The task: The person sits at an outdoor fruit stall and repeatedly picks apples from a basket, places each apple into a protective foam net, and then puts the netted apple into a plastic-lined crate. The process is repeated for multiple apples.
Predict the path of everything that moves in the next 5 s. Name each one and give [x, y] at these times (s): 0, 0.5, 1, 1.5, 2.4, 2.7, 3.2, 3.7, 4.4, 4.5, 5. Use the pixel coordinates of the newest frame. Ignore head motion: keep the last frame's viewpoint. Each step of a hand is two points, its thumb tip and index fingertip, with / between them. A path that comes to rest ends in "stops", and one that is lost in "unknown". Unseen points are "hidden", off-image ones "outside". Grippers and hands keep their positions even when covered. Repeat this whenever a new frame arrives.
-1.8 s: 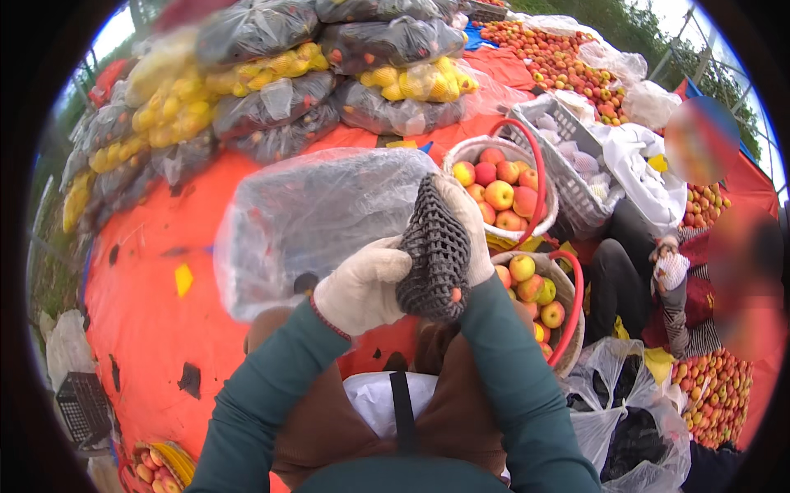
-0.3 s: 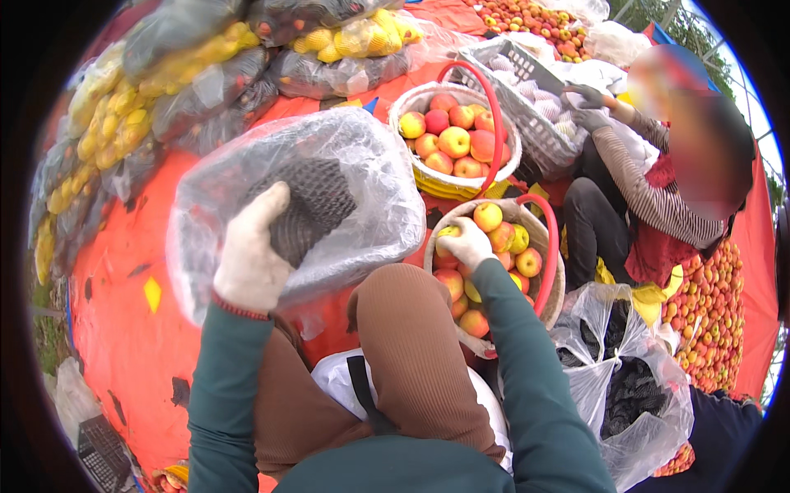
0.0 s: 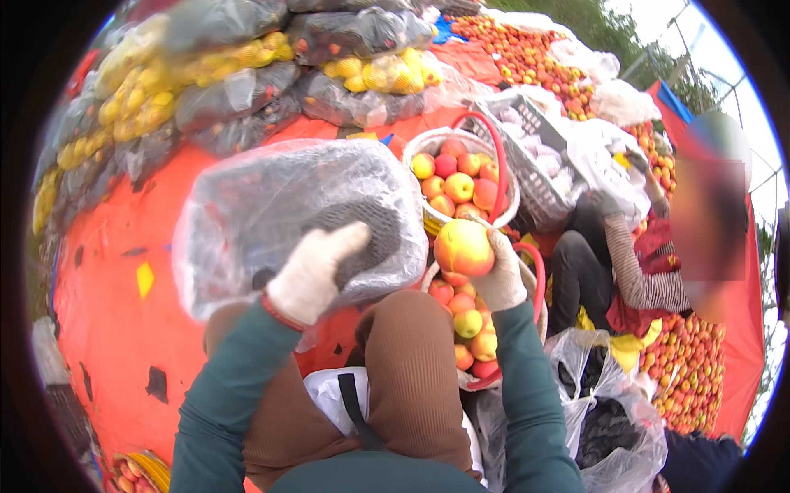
black foam net: [360, 234] [343, 246] [379, 212] [341, 199] [340, 197] [354, 203] [339, 210] [265, 249] hidden hidden hidden
red-yellow apple: [464, 249] [329, 199] [328, 228] [323, 202] [330, 201] [346, 205] [337, 211] [265, 249] hidden hidden hidden
left hand: [365, 229]/[386, 226] [260, 178]/[323, 166] [258, 213]/[312, 190] [335, 209]/[311, 164] [285, 179]/[328, 171] [303, 179]/[348, 178] [328, 175]/[337, 169] [267, 224]/[258, 225] [290, 213]/[296, 203] [313, 209]/[323, 200] [340, 269]/[346, 261]
right hand: [493, 232]/[466, 218] [422, 138]/[396, 132] [363, 205]/[341, 194] [342, 252]/[353, 245] [385, 206]/[390, 202] [380, 218]/[400, 154] [385, 176]/[368, 165] [415, 187]/[401, 190] [403, 204]/[400, 190] [463, 243]/[460, 223] [580, 418]/[588, 415]

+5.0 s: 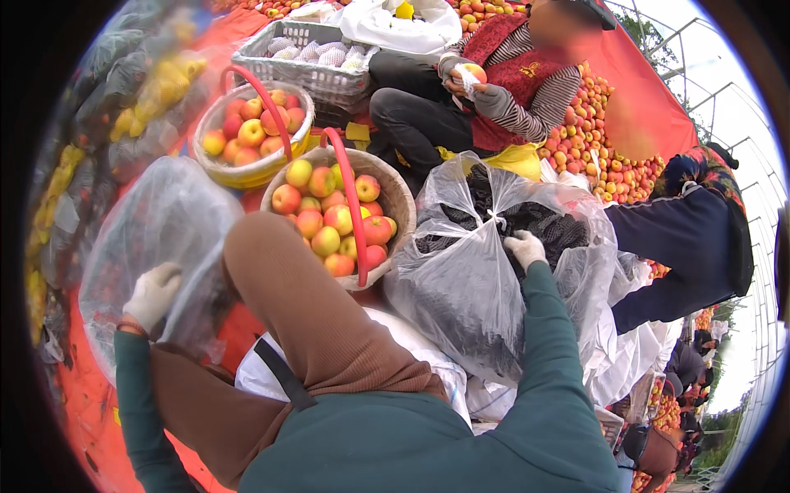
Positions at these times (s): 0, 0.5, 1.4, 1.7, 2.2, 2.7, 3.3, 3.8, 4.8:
black foam net: [523, 224] [470, 139] [172, 193] [170, 205] [167, 217] [184, 219] [191, 230] [114, 307] [168, 235]
left hand: [175, 278]/[177, 269] [161, 239]/[172, 226] [121, 226]/[112, 210] [176, 233]/[161, 200] [143, 242]/[150, 223] [164, 243]/[179, 232] [148, 250]/[183, 208] [78, 339]/[97, 329] [144, 240]/[159, 216]
right hand: [508, 240]/[516, 233] [494, 136]/[494, 120] [179, 163]/[179, 155] [175, 179]/[174, 174] [178, 160]/[171, 158] [184, 167]/[170, 182] [173, 197]/[158, 206] [113, 252]/[106, 270] [372, 229]/[377, 216]

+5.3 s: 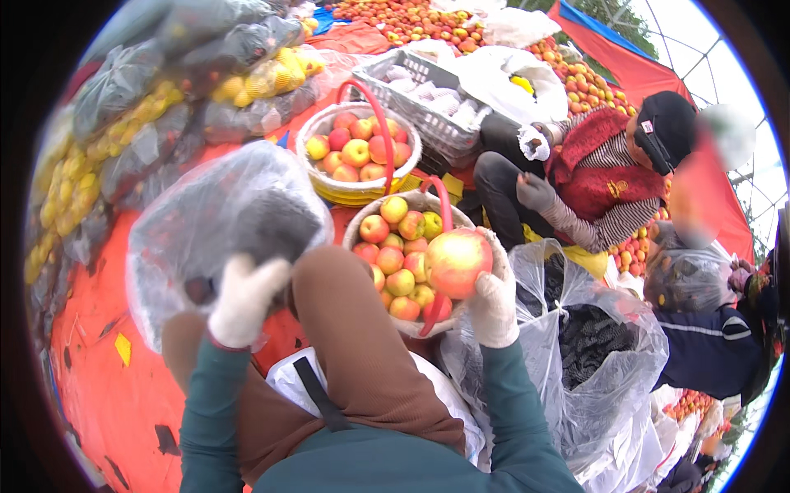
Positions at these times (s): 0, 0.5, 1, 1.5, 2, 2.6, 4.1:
black foam net: [274, 230] [255, 262] [258, 260] [275, 262] [316, 283] [337, 273] [248, 239]
large red-orange apple: [458, 263] [299, 272] [299, 263] [509, 154] [546, 143] [545, 142] hidden
left hand: [285, 272]/[288, 264] [298, 308]/[288, 254] [282, 281]/[288, 242] [291, 291]/[286, 237] [347, 320]/[352, 278] [368, 308]/[376, 265] [268, 265]/[268, 245]
right hand: [482, 277]/[478, 230] [318, 288]/[320, 226] [306, 307]/[325, 227] [535, 154]/[511, 147] [554, 137]/[561, 138] [559, 135]/[561, 138] [390, 227]/[398, 217]

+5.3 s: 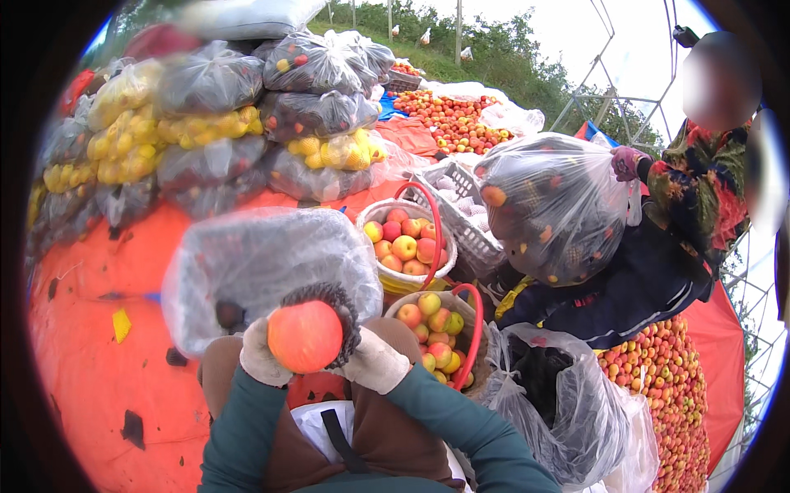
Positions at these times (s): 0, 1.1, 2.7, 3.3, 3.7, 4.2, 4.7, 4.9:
red-yellow apple: [305, 335] [324, 297] hidden hidden hidden hidden hidden hidden
black foam net: hidden hidden hidden [548, 358] [548, 363] [497, 338] [414, 345] [379, 358]
left hand: [251, 321]/[293, 303] [306, 285]/[315, 257] [309, 283]/[322, 270] [323, 333]/[326, 325] [338, 331]/[341, 324] [440, 326]/[439, 294] [382, 322]/[397, 305] [372, 327]/[387, 304]
right hand: [331, 337]/[305, 326] [364, 305]/[365, 282] [438, 306]/[436, 294] [546, 367]/[549, 362] [549, 368]/[549, 366] [513, 358]/[525, 352] [428, 321]/[422, 299] [386, 333]/[377, 310]

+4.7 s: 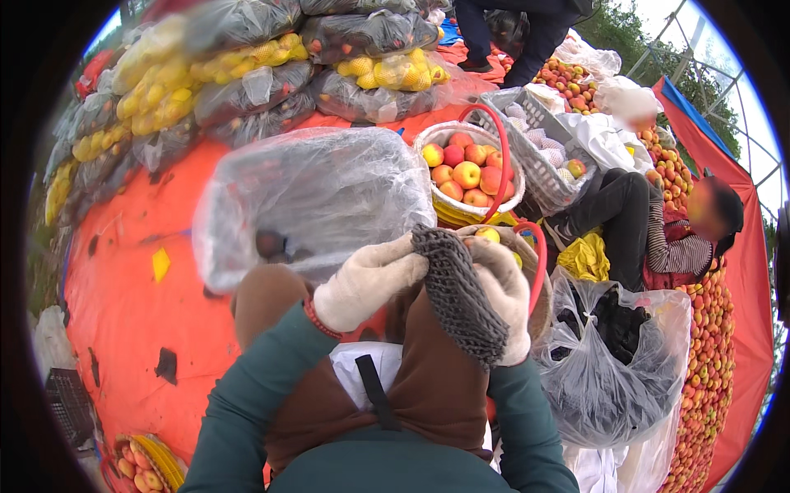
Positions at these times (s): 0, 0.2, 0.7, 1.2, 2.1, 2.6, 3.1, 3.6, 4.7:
black foam net: [458, 293] [411, 304] [409, 309] [416, 329] [400, 339] [333, 354] [358, 268] [361, 263] [436, 305]
red apple: hidden hidden hidden hidden hidden [505, 341] [505, 341] [515, 329] [403, 334]
left hand: [421, 260]/[443, 240] [408, 265]/[430, 238] [396, 279]/[414, 258] [385, 294]/[392, 277] [336, 325]/[355, 302] [281, 317]/[323, 304] [290, 268]/[357, 225] [313, 245]/[347, 232] [383, 346]/[415, 302]
right hand: [479, 265]/[475, 236] [424, 275]/[417, 244] [418, 284]/[416, 272] [420, 303]/[418, 275] [421, 311]/[422, 289] [395, 321]/[385, 313] [550, 296]/[550, 292] [517, 326]/[516, 317] [404, 323]/[389, 288]

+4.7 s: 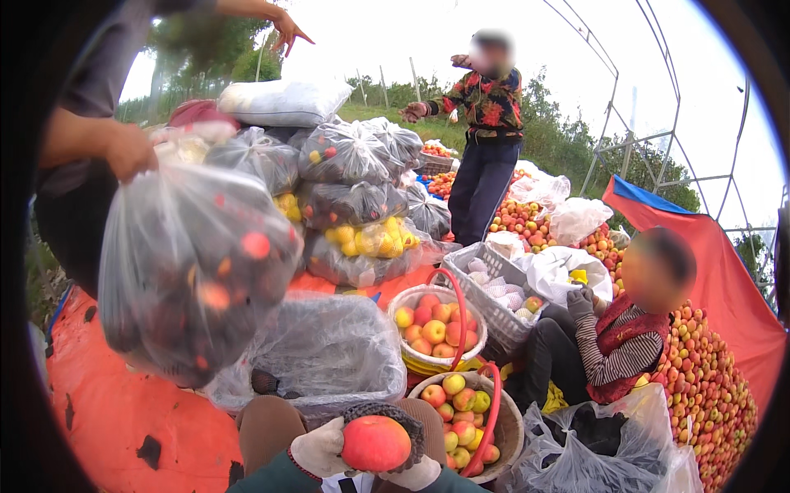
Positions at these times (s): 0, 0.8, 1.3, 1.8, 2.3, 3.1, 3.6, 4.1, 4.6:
black foam net: [397, 422] [337, 411] [340, 410] [342, 404] [298, 337] [290, 387] [293, 379] stops
red apple: [375, 442] [339, 408] [343, 409] [336, 405] [293, 338] [290, 388] [293, 379] stops
plastic-lined crate: [309, 351] [309, 351] [309, 351] [309, 351] [309, 351] [309, 351] [320, 351] [323, 361] [310, 362]
left hand: [361, 447]/[385, 425] [334, 415]/[329, 378] [332, 413]/[334, 381] [345, 422]/[346, 392] [294, 332]/[300, 320] [296, 396]/[294, 380] [297, 411]/[293, 400] [278, 402]/[279, 399] [277, 418]/[279, 415]
right hand: [377, 438]/[366, 415] [381, 424]/[382, 415] [376, 420]/[378, 410] [402, 398]/[401, 384] [407, 394]/[405, 385] [412, 405]/[410, 400] [407, 416]/[403, 408] [391, 422]/[389, 413] [402, 422]/[399, 414]

